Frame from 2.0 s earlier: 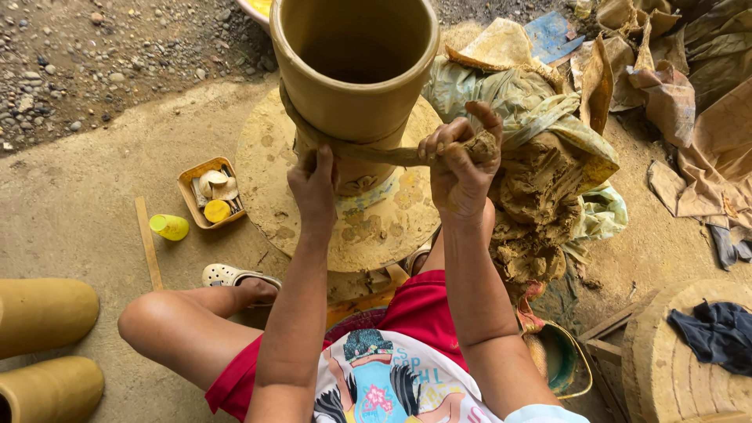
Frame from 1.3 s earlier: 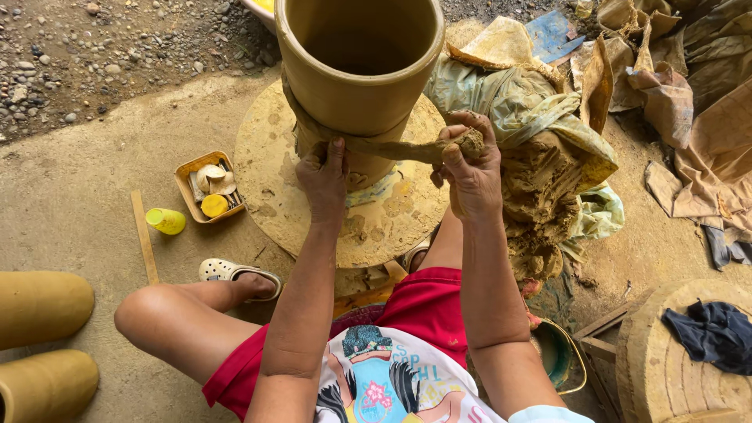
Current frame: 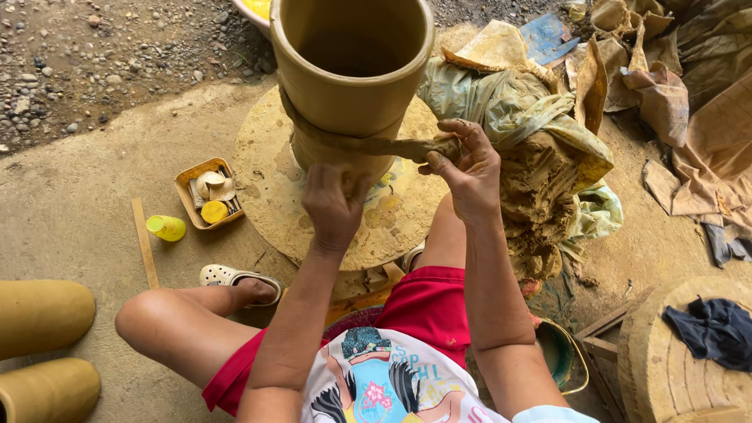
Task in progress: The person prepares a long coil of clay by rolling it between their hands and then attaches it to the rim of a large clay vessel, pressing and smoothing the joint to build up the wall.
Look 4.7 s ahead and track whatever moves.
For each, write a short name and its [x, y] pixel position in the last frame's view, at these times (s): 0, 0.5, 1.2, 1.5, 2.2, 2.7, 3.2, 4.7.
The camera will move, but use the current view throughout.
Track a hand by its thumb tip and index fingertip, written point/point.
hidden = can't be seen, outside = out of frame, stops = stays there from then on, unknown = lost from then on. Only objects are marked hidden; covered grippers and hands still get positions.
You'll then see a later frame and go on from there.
left hand: [370, 164]/[348, 168] [408, 155]/[435, 138] [446, 152]/[466, 121] [463, 193]/[478, 116] [459, 195]/[488, 121] [458, 183]/[468, 101] [311, 226]/[294, 218] [326, 126]/[327, 146]
right hand: [428, 155]/[442, 125] [433, 167]/[448, 140] [451, 161]/[454, 145] [453, 162]/[454, 144] [466, 146]/[478, 131] [472, 141]/[490, 121] [470, 135]/[489, 116] [425, 164]/[440, 146]

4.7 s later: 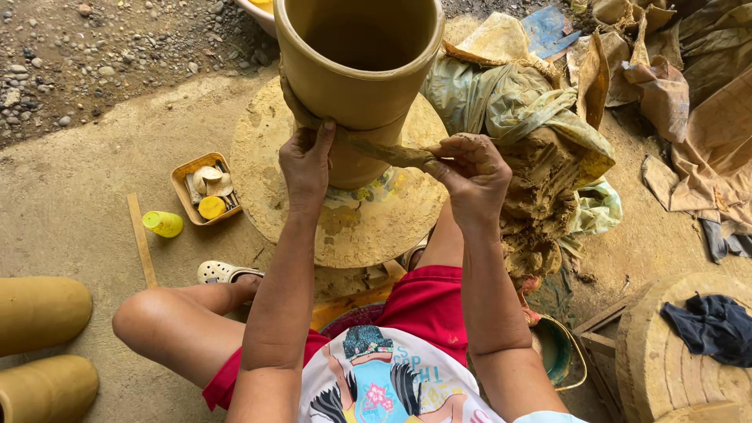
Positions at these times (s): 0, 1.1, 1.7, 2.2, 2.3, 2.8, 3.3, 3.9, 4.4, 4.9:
left hand: [329, 122]/[329, 142] [298, 124]/[309, 148] [330, 135]/[334, 148] [343, 140]/[344, 153] [347, 135]/[346, 150] [351, 147]/[347, 147] [339, 234]/[330, 228] [340, 133]/[343, 150] [335, 134]/[333, 157] [335, 138]/[335, 159]
right hand: [430, 163]/[446, 144] [426, 157]/[443, 141] [430, 156]/[448, 141] [436, 148]/[454, 133] [438, 146]/[456, 131] [444, 137]/[452, 118] [423, 148]/[431, 119] [399, 160]/[407, 135] [386, 160]/[392, 135] [380, 158]/[386, 134]

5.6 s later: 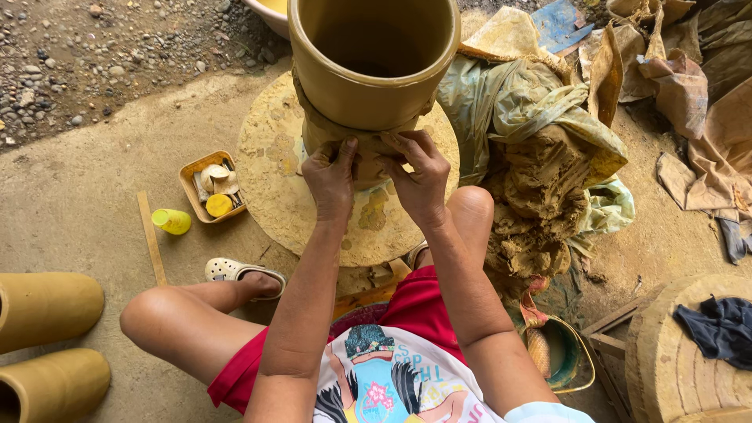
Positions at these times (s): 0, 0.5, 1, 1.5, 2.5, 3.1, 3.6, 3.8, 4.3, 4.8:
tall clay vessel: [371, 85] [371, 85] [371, 85] [371, 85] [371, 85] [356, 80] [354, 76] stops
left hand: [352, 138]/[350, 160] [358, 141]/[364, 155] [375, 143]/[377, 152] [385, 140]/[382, 140] [303, 187]/[301, 184] [297, 214]/[269, 202] [301, 217]/[272, 207] [300, 213]/[275, 204] [271, 206]/[239, 218] [385, 283]/[367, 275]
right hand: [382, 157]/[385, 132] [384, 153]/[387, 127] [388, 147]/[393, 123] [395, 142]/[407, 129] [404, 141]/[391, 149] [413, 122]/[401, 137] [436, 114]/[433, 96] [435, 111]/[433, 95] [450, 93]/[430, 84] [445, 96]/[428, 85]

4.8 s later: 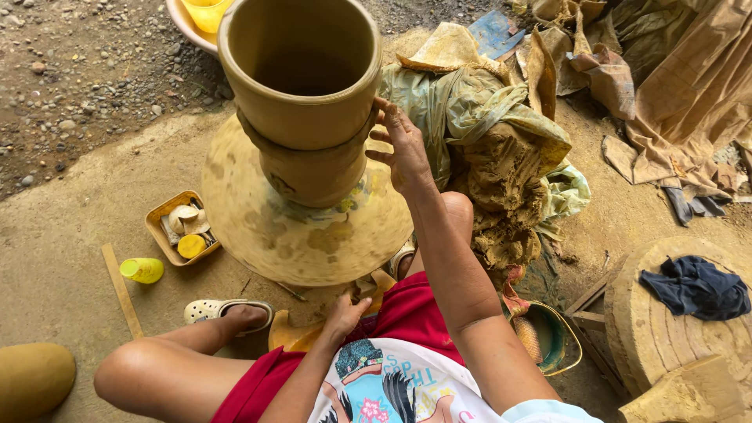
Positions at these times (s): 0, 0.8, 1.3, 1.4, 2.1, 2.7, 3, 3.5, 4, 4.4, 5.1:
tall clay vessel: [303, 99] [302, 103] [311, 104] [313, 105] [320, 107] [318, 104] [319, 100] [321, 107] [330, 110] [330, 105] [321, 101]
left hand: [368, 296]/[350, 292] [368, 297]/[356, 288] [281, 245]/[285, 255] [243, 232]/[225, 241] [224, 243]/[222, 251] [382, 283]/[384, 286] [385, 287]/[383, 287] [385, 288]/[382, 285] [250, 207]/[219, 206] [307, 261]/[289, 274] [359, 272]/[353, 283]
right hand: [391, 109]/[375, 101] [392, 112]/[376, 103] [396, 113]/[380, 105] [397, 113]/[382, 104] [400, 110]/[385, 102] [396, 115]/[380, 105] [393, 119]/[379, 110] [399, 115]/[382, 108] [406, 113]/[390, 108] [401, 111]/[389, 103] [388, 106]/[372, 102]

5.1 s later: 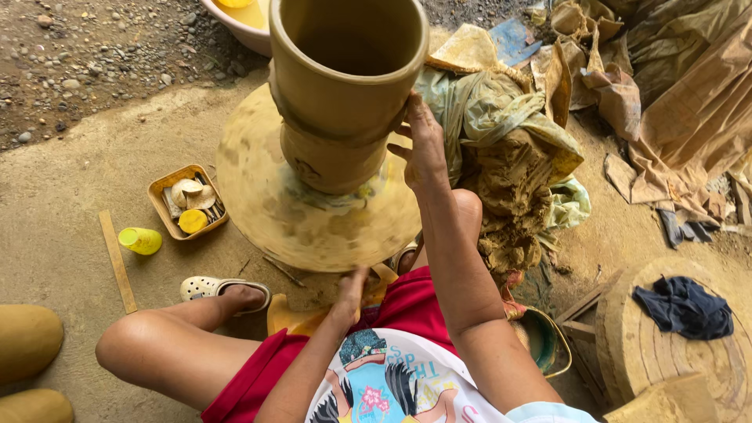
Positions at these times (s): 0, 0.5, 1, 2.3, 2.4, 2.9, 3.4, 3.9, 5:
tall clay vessel: [345, 87] [335, 93] [336, 97] [326, 89] [327, 91] [337, 100] [339, 95] [334, 90] [320, 91]
left hand: [361, 263]/[352, 274] [379, 280]/[376, 279] [375, 282]/[373, 279] [377, 283]/[371, 280] [376, 282]/[369, 279] [377, 284]/[370, 281] [377, 286]/[369, 282] [378, 287]/[366, 283] [242, 211]/[192, 220]
right hand: [418, 99]/[400, 93] [433, 119]/[436, 103] [397, 140]/[402, 117] [417, 109]/[415, 103] [415, 107]/[414, 102] [419, 112]/[421, 106] [416, 114]/[419, 109] [411, 118]/[413, 112] [412, 96]/[412, 89]

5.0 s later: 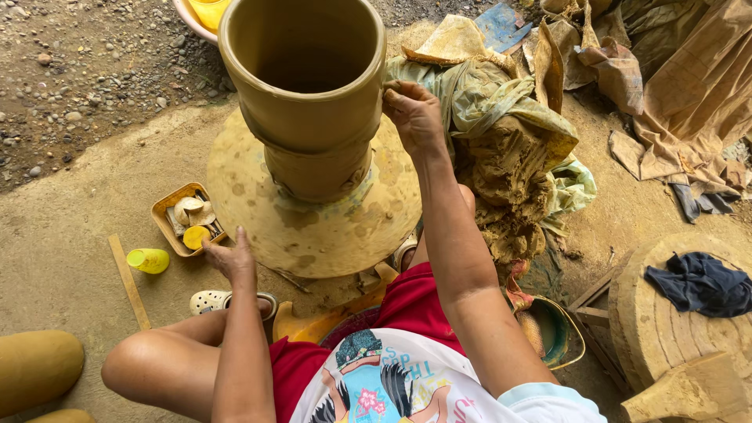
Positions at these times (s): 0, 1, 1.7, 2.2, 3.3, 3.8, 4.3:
tall clay vessel: [307, 96] [328, 101] [322, 93] [312, 97] [302, 92] [301, 92] [306, 99]
left hand: [242, 222]/[196, 235] [239, 234]/[227, 252] [251, 222]/[196, 229] [277, 238]/[209, 237] [256, 228]/[209, 233] [250, 223]/[207, 225] [248, 225]/[216, 225]
right hand: [392, 92]/[392, 85] [393, 128]/[397, 122] [414, 114]/[409, 117] [387, 103]/[390, 89] [388, 84]/[398, 71] [372, 164]/[370, 141] [390, 84]/[395, 71]

